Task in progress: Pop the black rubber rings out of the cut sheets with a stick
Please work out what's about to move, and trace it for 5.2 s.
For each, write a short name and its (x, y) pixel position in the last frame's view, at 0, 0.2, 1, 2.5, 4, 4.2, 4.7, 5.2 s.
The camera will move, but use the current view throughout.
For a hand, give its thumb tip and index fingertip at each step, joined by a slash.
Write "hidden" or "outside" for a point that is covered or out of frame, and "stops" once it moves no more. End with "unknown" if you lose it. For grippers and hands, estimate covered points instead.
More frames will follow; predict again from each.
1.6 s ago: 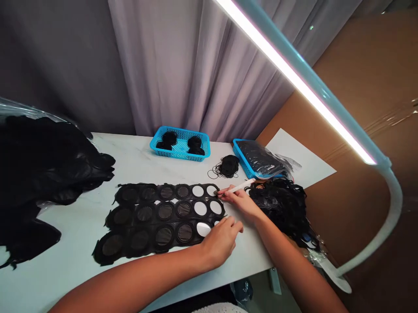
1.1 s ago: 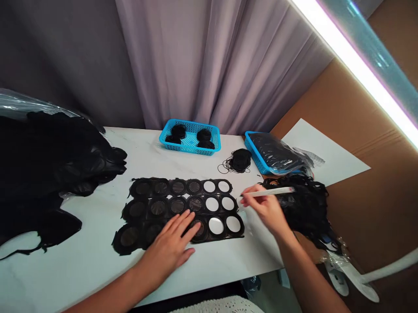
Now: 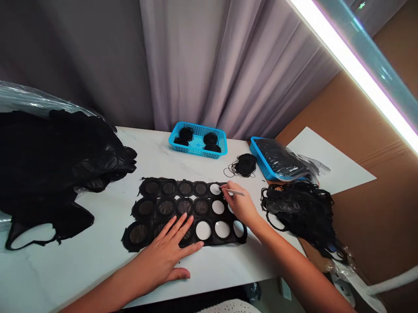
thin white stick: (234, 191) (219, 200) (210, 218) (205, 173) (207, 162) (180, 182) (178, 183) (187, 167)
left hand: (190, 272)/(205, 242) (196, 248)/(204, 220) (194, 242)/(203, 219) (187, 215)/(189, 194) (180, 218)/(183, 198) (169, 217)/(170, 196) (164, 220)/(167, 201) (164, 220)/(167, 201)
right hand: (222, 194)/(221, 198) (207, 205)/(208, 209) (208, 205)/(206, 209) (198, 174)/(199, 177) (197, 165)/(195, 167) (173, 182)/(171, 185) (167, 194)/(169, 196) (180, 171)/(177, 174)

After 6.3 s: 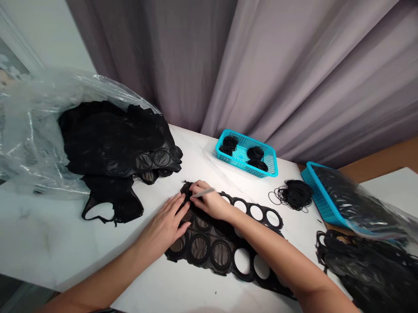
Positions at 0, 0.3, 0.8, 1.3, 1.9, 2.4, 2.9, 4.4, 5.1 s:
thin white stick: (203, 193) (224, 169) (202, 209) (200, 211) (236, 196) (224, 216) hidden (261, 202) (245, 257)
small black rubber disc: hidden hidden (181, 211) (181, 211) (211, 171) (206, 168) stops
small black rubber disc: hidden hidden hidden hidden (217, 168) (207, 156) stops
left hand: (189, 219)/(190, 203) (189, 219)/(190, 203) (178, 245)/(184, 228) (176, 244)/(184, 228) (181, 240)/(188, 226) (194, 250)/(205, 233) (195, 250)/(205, 232) (208, 248)/(224, 234) (208, 298)/(223, 271)
right hand: (190, 199)/(190, 202) (214, 172)/(210, 174) (189, 217)/(187, 219) (187, 222)/(189, 224) (222, 193)/(220, 195) (209, 224)/(211, 229) (206, 227)/(205, 231) (247, 204)/(244, 207) (227, 264)/(228, 268)

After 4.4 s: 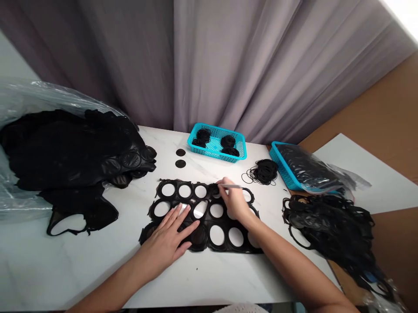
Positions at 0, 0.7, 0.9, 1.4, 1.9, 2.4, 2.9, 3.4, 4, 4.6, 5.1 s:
thin white stick: (231, 186) (218, 235) (217, 235) (218, 238) (217, 240) (218, 243) (228, 203) (197, 234) (196, 270) (174, 231) (171, 235)
left hand: (188, 237)/(200, 221) (191, 280)/(201, 253) (191, 280)/(202, 254) (190, 278)/(202, 253) (191, 278)/(202, 253) (190, 278)/(202, 253) (190, 279)/(200, 254) (173, 282)/(179, 255) (173, 282)/(179, 255) (152, 279)/(156, 255) (145, 282)/(153, 260)
right hand: (218, 190)/(216, 193) (203, 246)/(204, 249) (202, 248)/(204, 251) (203, 248)/(205, 253) (203, 248)/(205, 253) (202, 250)/(206, 256) (214, 203)/(211, 205) (183, 248)/(185, 253) (182, 251)/(180, 256) (161, 233)/(155, 236) (156, 250)/(157, 255)

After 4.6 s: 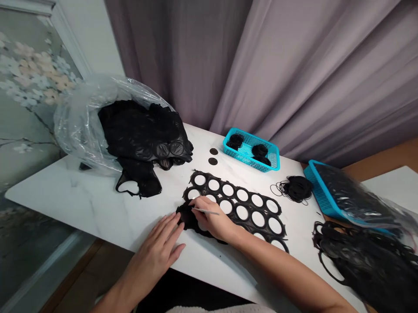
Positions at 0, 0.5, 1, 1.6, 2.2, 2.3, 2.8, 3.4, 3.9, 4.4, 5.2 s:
thin white stick: (206, 211) (202, 213) (201, 215) (332, 221) (326, 231) (312, 229) (302, 225) (319, 203) (296, 203) (286, 212) (311, 261)
left hand: (183, 243)/(189, 225) (177, 244)/(184, 229) (178, 242)/(185, 228) (179, 233)/(184, 227) (262, 227)/(278, 223) (261, 228)/(277, 224) (259, 229)/(275, 224) (263, 226)/(275, 217) (263, 219)/(271, 205) (263, 218)/(270, 205) (256, 256)/(278, 250)
right hand: (195, 210)/(190, 210) (188, 222)/(190, 225) (187, 223)/(188, 227) (295, 206)/(298, 215) (307, 221)/(301, 226) (293, 219)/(291, 225) (284, 220)/(286, 225) (302, 196)/(300, 201) (280, 200)/(278, 204) (285, 200)/(282, 200) (288, 248)/(289, 254)

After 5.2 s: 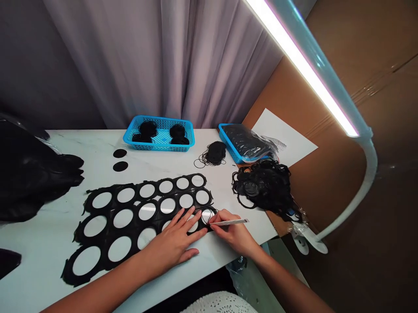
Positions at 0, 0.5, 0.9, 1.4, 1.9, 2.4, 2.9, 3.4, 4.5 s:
thin white stick: (229, 223) (250, 188) (213, 225) (208, 245) (214, 189) (203, 203) (213, 170) (197, 184) (179, 186)
left hand: (194, 248)/(208, 229) (196, 250)/(208, 231) (180, 263)/(192, 239) (180, 264)/(191, 240) (182, 248)/(188, 226) (183, 236)/(188, 215) (181, 235)/(187, 215) (180, 216)/(182, 198) (166, 221)/(167, 202)
right hand: (213, 223)/(214, 228) (239, 187)/(235, 189) (196, 230)/(200, 236) (192, 240)/(192, 245) (201, 190)/(204, 194) (188, 210)/(193, 214) (206, 170)/(205, 173) (184, 190)/(188, 192) (166, 195)/(170, 198)

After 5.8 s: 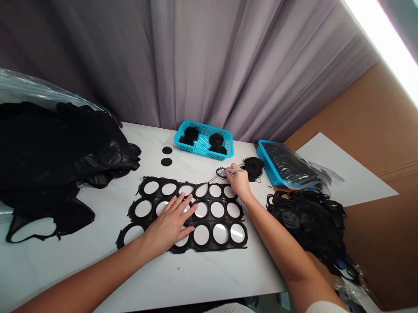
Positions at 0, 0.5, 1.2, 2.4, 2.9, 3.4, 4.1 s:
thin white stick: (235, 170) (221, 207) (216, 223) (226, 247) (243, 219) (226, 242) (241, 199)
left hand: (194, 226)/(199, 206) (192, 242)/(202, 223) (191, 242)/(202, 223) (191, 277)/(203, 252) stops
right hand: (229, 171)/(230, 174) (206, 213)/(211, 217) (202, 221)/(202, 225) (206, 249)/(209, 257) (221, 219)/(226, 225) (206, 246)/(211, 253) (230, 197)/(228, 200)

